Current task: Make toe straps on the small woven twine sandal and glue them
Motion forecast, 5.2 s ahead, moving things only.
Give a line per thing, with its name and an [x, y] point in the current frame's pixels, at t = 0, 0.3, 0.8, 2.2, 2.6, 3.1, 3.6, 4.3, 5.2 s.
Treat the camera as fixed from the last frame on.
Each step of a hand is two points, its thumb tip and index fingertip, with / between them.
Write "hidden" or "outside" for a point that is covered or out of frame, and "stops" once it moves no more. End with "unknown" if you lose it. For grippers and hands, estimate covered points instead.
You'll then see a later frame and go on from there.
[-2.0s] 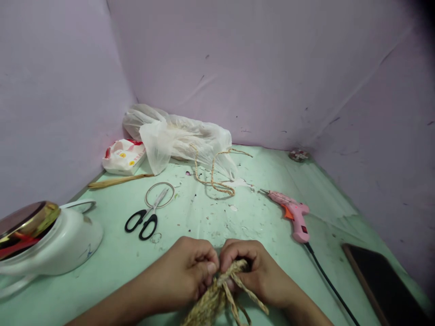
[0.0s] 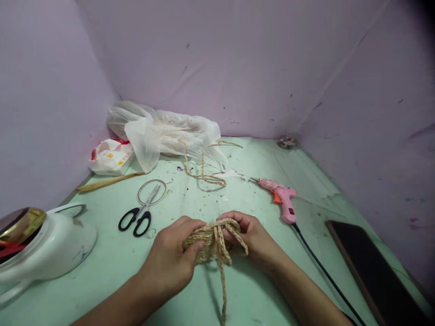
small woven twine sandal: [212, 243] [214, 244] [213, 248] [217, 257] [216, 253] [198, 237] [207, 254] [209, 251] [207, 246]
left hand: [199, 242]/[208, 233] [196, 241]/[202, 246] [204, 237]/[209, 246] [210, 245]/[209, 257] [208, 236]/[209, 246] [198, 228]/[196, 214] [195, 235]/[196, 228] [206, 224]/[202, 214] [196, 240]/[193, 210]
right hand: [221, 232]/[219, 224] [217, 236]/[219, 235] [219, 245]/[220, 241] [215, 256]/[212, 258] [211, 253]/[212, 253] [244, 201]/[229, 202] [239, 216]/[235, 220] [226, 230]/[220, 208] [229, 230]/[221, 210]

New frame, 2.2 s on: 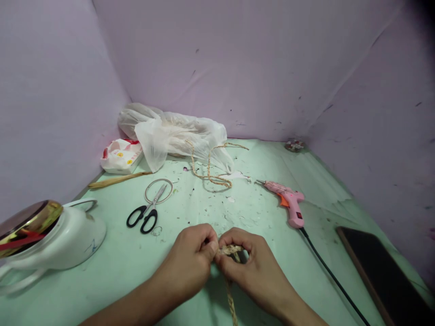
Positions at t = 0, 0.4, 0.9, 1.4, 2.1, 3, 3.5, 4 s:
small woven twine sandal: [223, 256] [222, 253] [204, 237] [212, 254] [215, 251] [213, 246] [207, 246] [208, 248]
left hand: [216, 245]/[215, 256] [215, 235]/[216, 245] [204, 227]/[202, 214] [201, 234]/[202, 227] [212, 224]/[209, 213] [202, 239]/[199, 209] [204, 233]/[201, 202] [207, 234]/[205, 197]
right hand: [221, 255]/[218, 257] [218, 252]/[218, 252] [251, 203]/[236, 203] [246, 217]/[241, 221] [232, 230]/[227, 209] [235, 231]/[227, 210] [225, 232]/[225, 217] [214, 243]/[218, 240]

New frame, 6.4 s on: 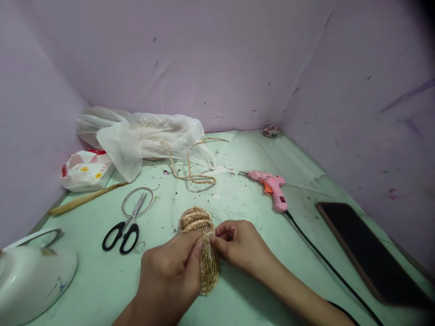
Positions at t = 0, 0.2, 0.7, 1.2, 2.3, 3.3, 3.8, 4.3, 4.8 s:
small woven twine sandal: [203, 250] [204, 249] [203, 250] [206, 251] [204, 248] [206, 248] [204, 241] [208, 253] [200, 252]
left hand: [199, 245]/[205, 240] [200, 244]/[207, 242] [202, 244]/[207, 245] [206, 240]/[204, 249] [203, 238]/[201, 250] [206, 239]/[209, 242] [197, 240]/[207, 245] [204, 232]/[207, 239] [180, 244]/[180, 238]
right hand: [211, 241]/[212, 244] [212, 245]/[215, 241] [208, 244]/[216, 238] [217, 246]/[218, 240] [220, 245]/[220, 232] [210, 236]/[215, 235] [205, 252]/[209, 238] [211, 246]/[210, 238] [212, 247]/[211, 234]

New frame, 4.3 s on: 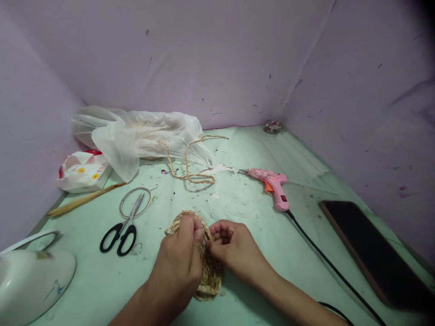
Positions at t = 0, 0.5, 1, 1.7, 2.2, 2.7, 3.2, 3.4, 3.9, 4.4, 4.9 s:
small woven twine sandal: [205, 256] [197, 254] [196, 254] [199, 255] [202, 255] [204, 254] [205, 254] [206, 256] [198, 241] [199, 246] [200, 246]
left hand: [200, 235]/[203, 242] [175, 248]/[176, 241] [102, 212]/[108, 203] [195, 248]/[203, 249] [190, 245]/[190, 260] [195, 244]/[192, 258] [198, 239]/[201, 246] [199, 238]/[206, 228] [172, 244]/[181, 219] [185, 233]/[184, 224] [186, 231]/[186, 227]
right hand: [209, 248]/[208, 239] [209, 249]/[209, 236] [209, 248]/[209, 237] [210, 249]/[208, 237] [209, 252]/[209, 236] [207, 248]/[207, 235] [206, 246]/[206, 234] [207, 245]/[207, 234] [210, 234]/[214, 228] [212, 227]/[215, 233] [209, 225]/[215, 220]

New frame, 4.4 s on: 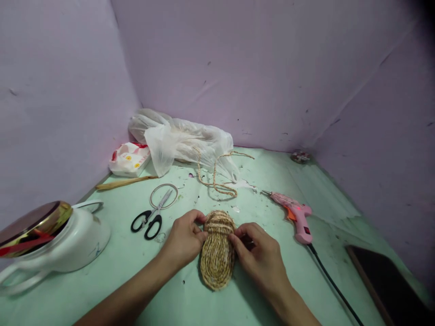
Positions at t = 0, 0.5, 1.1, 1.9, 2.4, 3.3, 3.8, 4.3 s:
small woven twine sandal: [218, 250] [219, 250] [221, 250] [222, 250] [220, 249] [217, 269] [219, 276] [215, 286]
left hand: [206, 234]/[206, 226] [207, 233]/[208, 229] [213, 238]/[211, 226] [217, 229]/[219, 221] [213, 232]/[213, 212] [219, 222]/[214, 225] [220, 233]/[216, 231] [226, 258]/[222, 253]
right hand: [234, 235]/[235, 242] [231, 233]/[237, 231] [237, 237]/[233, 237] [238, 231]/[231, 224] [235, 238]/[238, 220] [235, 238]/[232, 225] [235, 256]/[227, 249] [230, 260]/[227, 264]

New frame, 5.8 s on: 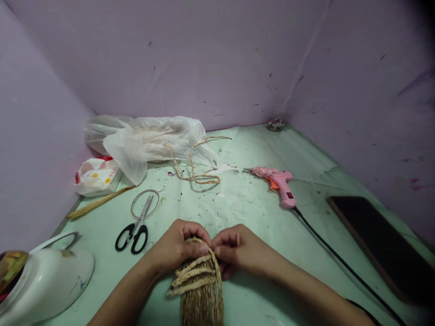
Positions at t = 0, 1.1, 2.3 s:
small woven twine sandal: [201, 286] [207, 262] [204, 243]
left hand: [211, 252]/[210, 249] [191, 233]/[193, 226] [198, 247]/[208, 234]
right hand: [215, 255]/[211, 258] [211, 246]/[212, 218] [221, 242]/[221, 208]

